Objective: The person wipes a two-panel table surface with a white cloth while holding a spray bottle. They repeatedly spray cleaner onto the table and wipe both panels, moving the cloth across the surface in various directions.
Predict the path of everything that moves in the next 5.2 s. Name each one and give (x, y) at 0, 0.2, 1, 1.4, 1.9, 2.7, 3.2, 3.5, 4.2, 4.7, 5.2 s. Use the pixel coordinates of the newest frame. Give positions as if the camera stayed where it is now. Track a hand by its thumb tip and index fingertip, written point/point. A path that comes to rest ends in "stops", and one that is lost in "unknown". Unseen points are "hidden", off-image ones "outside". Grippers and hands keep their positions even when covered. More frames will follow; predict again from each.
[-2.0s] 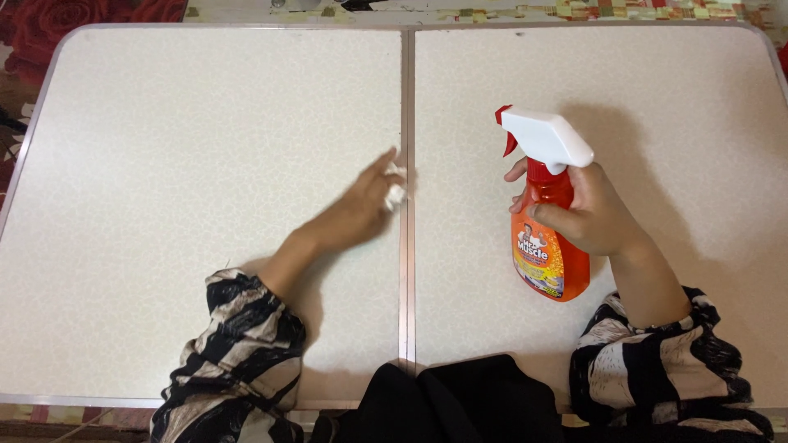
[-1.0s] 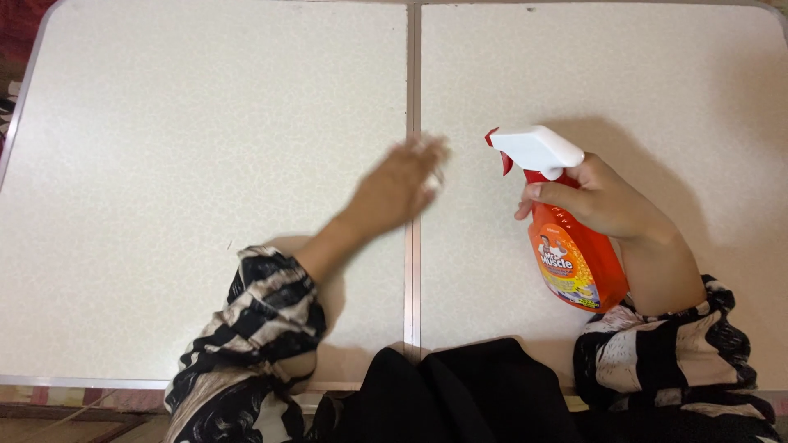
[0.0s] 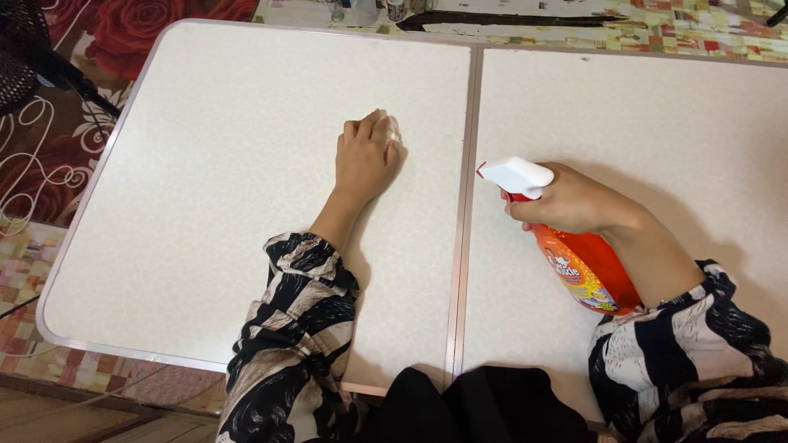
orange spray bottle: (565, 242) (566, 233) (567, 234) (593, 205) (612, 180) (621, 182) (617, 172) (611, 168) (612, 161) stops
crumpled white cloth: (390, 126) (391, 124) (368, 119) (413, 149) (480, 194) (488, 198) (395, 151) (343, 125) (366, 113) (354, 127) (448, 155)
left hand: (394, 146)/(388, 121) (394, 146)/(388, 121) (374, 131)/(368, 110) (317, 119)/(296, 99) (481, 212)/(489, 185) (494, 228)/(478, 236) (337, 117)/(333, 107) (353, 129)/(341, 112) (368, 115)/(374, 112) (378, 143)/(371, 124) (453, 172)/(453, 166)
right hand: (514, 212)/(509, 204) (513, 201)/(508, 193) (516, 199)/(510, 192) (584, 181)/(581, 122) (605, 163)/(645, 106) (630, 175)/(685, 125) (587, 213)/(640, 151) (583, 203)/(644, 158) (573, 199)/(646, 154) (557, 199)/(624, 144) (559, 189)/(615, 142)

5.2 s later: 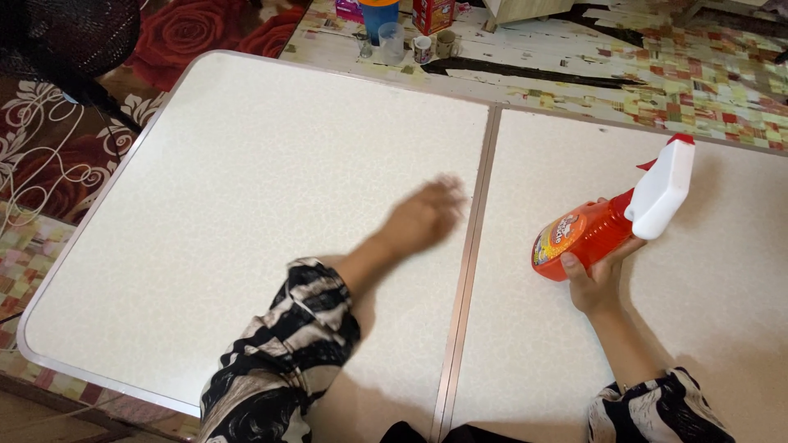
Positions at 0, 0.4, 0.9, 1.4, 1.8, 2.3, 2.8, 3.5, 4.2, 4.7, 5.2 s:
crumpled white cloth: (453, 194) (275, 137) (492, 245) (306, 136) (365, 159) (457, 195) (288, 140) (440, 178) (357, 140) (357, 137) (516, 281)
left hand: (456, 212)/(457, 205) (307, 149)/(292, 133) (495, 269)/(498, 260) (332, 147)/(327, 134) (383, 174)/(378, 162) (461, 212)/(464, 202) (325, 147)/(312, 129) (449, 196)/(450, 184) (402, 162)/(370, 113) (405, 165)/(366, 111) (506, 315)/(522, 298)
right hand: (559, 243)/(618, 203) (557, 241)/(609, 199) (558, 248)/(618, 205) (555, 247)/(616, 206) (555, 248)/(620, 205) (552, 243)/(616, 200) (552, 247)/(617, 205) (554, 244)/(621, 204) (549, 243)/(614, 198) (525, 249)/(610, 199) (520, 251)/(599, 200)

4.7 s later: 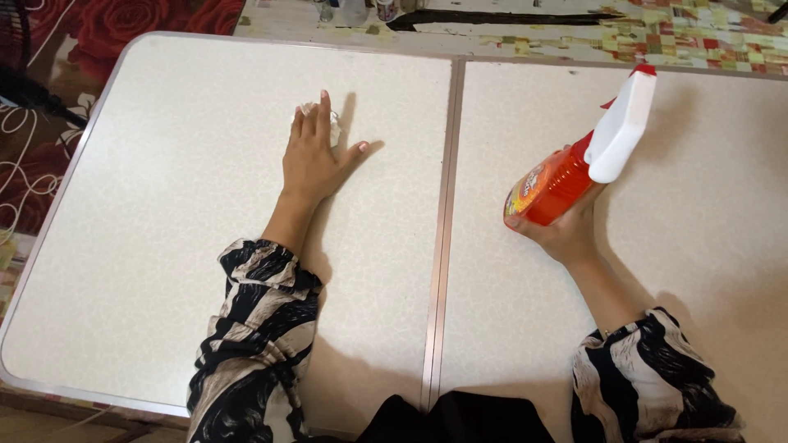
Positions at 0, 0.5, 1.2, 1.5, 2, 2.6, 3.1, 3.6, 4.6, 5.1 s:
orange spray bottle: (573, 166) (572, 172) (570, 171) (566, 171) (557, 177) (562, 189) (559, 187) (562, 190) (565, 190) (574, 196)
crumpled white cloth: (320, 121) (496, 250) (326, 135) (494, 276) (356, 165) (493, 308) (355, 161) (331, 157) (282, 148) (489, 263)
left hand: (374, 144)/(327, 92) (489, 284)/(504, 266) (353, 147)/(347, 135) (495, 307)/(502, 295) (377, 180)/(379, 168) (487, 339)/(497, 332) (364, 174)/(364, 168) (410, 221)/(419, 198) (309, 155)/(299, 139) (490, 302)/(499, 287)
right hand: (504, 216)/(584, 155) (499, 219)/(573, 157) (505, 214)/(572, 153) (502, 215)/(563, 156) (500, 218)/(554, 166) (505, 224)/(562, 174) (503, 226)/(558, 176) (501, 226)/(557, 175) (502, 225)/(558, 174) (508, 228)/(567, 176)

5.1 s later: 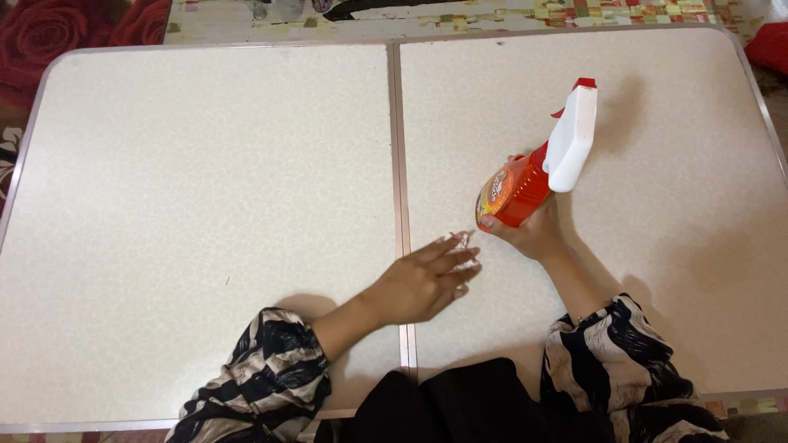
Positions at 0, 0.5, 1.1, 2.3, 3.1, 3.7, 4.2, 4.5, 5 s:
crumpled white cloth: (463, 250) (261, 144) (467, 250) (456, 233) (469, 245) (289, 140) (453, 227) (433, 202) (279, 134)
left hand: (468, 288)/(475, 271) (291, 159)/(279, 137) (475, 285)/(483, 269) (460, 260)/(468, 246) (475, 279)/(482, 265) (316, 158)/(311, 138) (461, 254)/(465, 241) (436, 221)/(434, 215) (315, 143)/(306, 130)
right hand: (477, 213)/(526, 155) (474, 212)/(518, 154) (475, 212)/(522, 153) (472, 211)/(521, 153) (472, 211)/(518, 153) (476, 210)/(524, 153) (477, 211)/(523, 152) (475, 212)/(522, 152) (485, 208)/(541, 125)

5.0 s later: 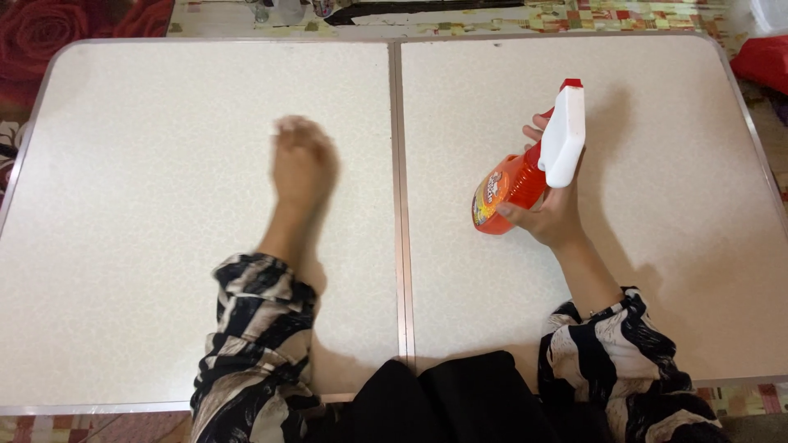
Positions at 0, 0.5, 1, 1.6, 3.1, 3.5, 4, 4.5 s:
orange spray bottle: (529, 170) (536, 173) (571, 222) (612, 251) (684, 215) (668, 254) (671, 245) (670, 247)
crumpled white cloth: (286, 128) (456, 206) (420, 178) (403, 159) (491, 113) (549, 223) (457, 61) (612, 187)
left hand: (321, 139)/(312, 125) (469, 236)/(471, 220) (433, 204)/(435, 187) (413, 183)/(416, 166) (499, 132)/(503, 110) (544, 250)/(570, 223) (490, 73)/(476, 68) (613, 194)/(633, 174)
right hand: (488, 204)/(545, 125) (523, 155)/(552, 112) (557, 162)/(550, 166) (571, 203)/(575, 202) (685, 185)/(675, 154) (642, 195)/(632, 191) (658, 184)/(648, 177) (675, 168)/(652, 168)

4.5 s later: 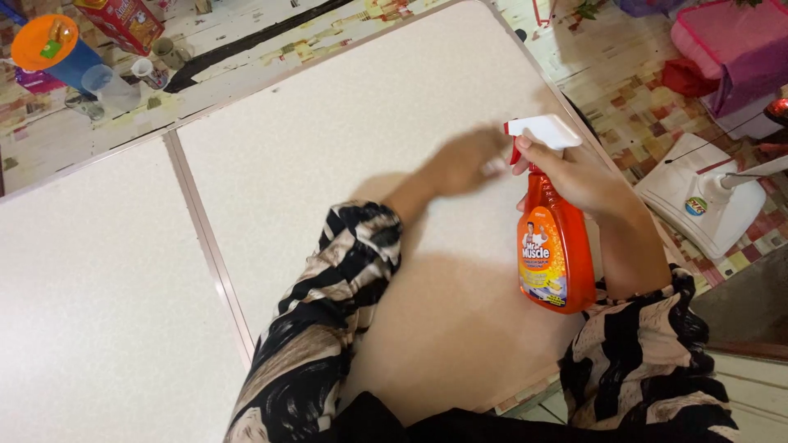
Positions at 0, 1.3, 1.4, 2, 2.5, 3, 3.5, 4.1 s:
orange spray bottle: (550, 217) (464, 227) (448, 227) (406, 238) (425, 262) (430, 268) stops
crumpled white cloth: (495, 165) (275, 167) (209, 169) (364, 262) (159, 222) (354, 259) (149, 230) (347, 254)
left hand: (499, 171)/(509, 146) (284, 183)/(278, 160) (223, 181)/(210, 168) (373, 292)/(377, 260) (182, 230)/(160, 217) (368, 288)/(368, 256) (180, 223)/(163, 219) (361, 280)/(363, 256)
right hand: (523, 142)/(511, 142) (402, 172)/(414, 182) (386, 181)/(400, 189) (354, 211)/(349, 198) (366, 234)/(366, 225) (363, 243)/(369, 237) (363, 241)/(373, 236) (367, 246)/(375, 241)

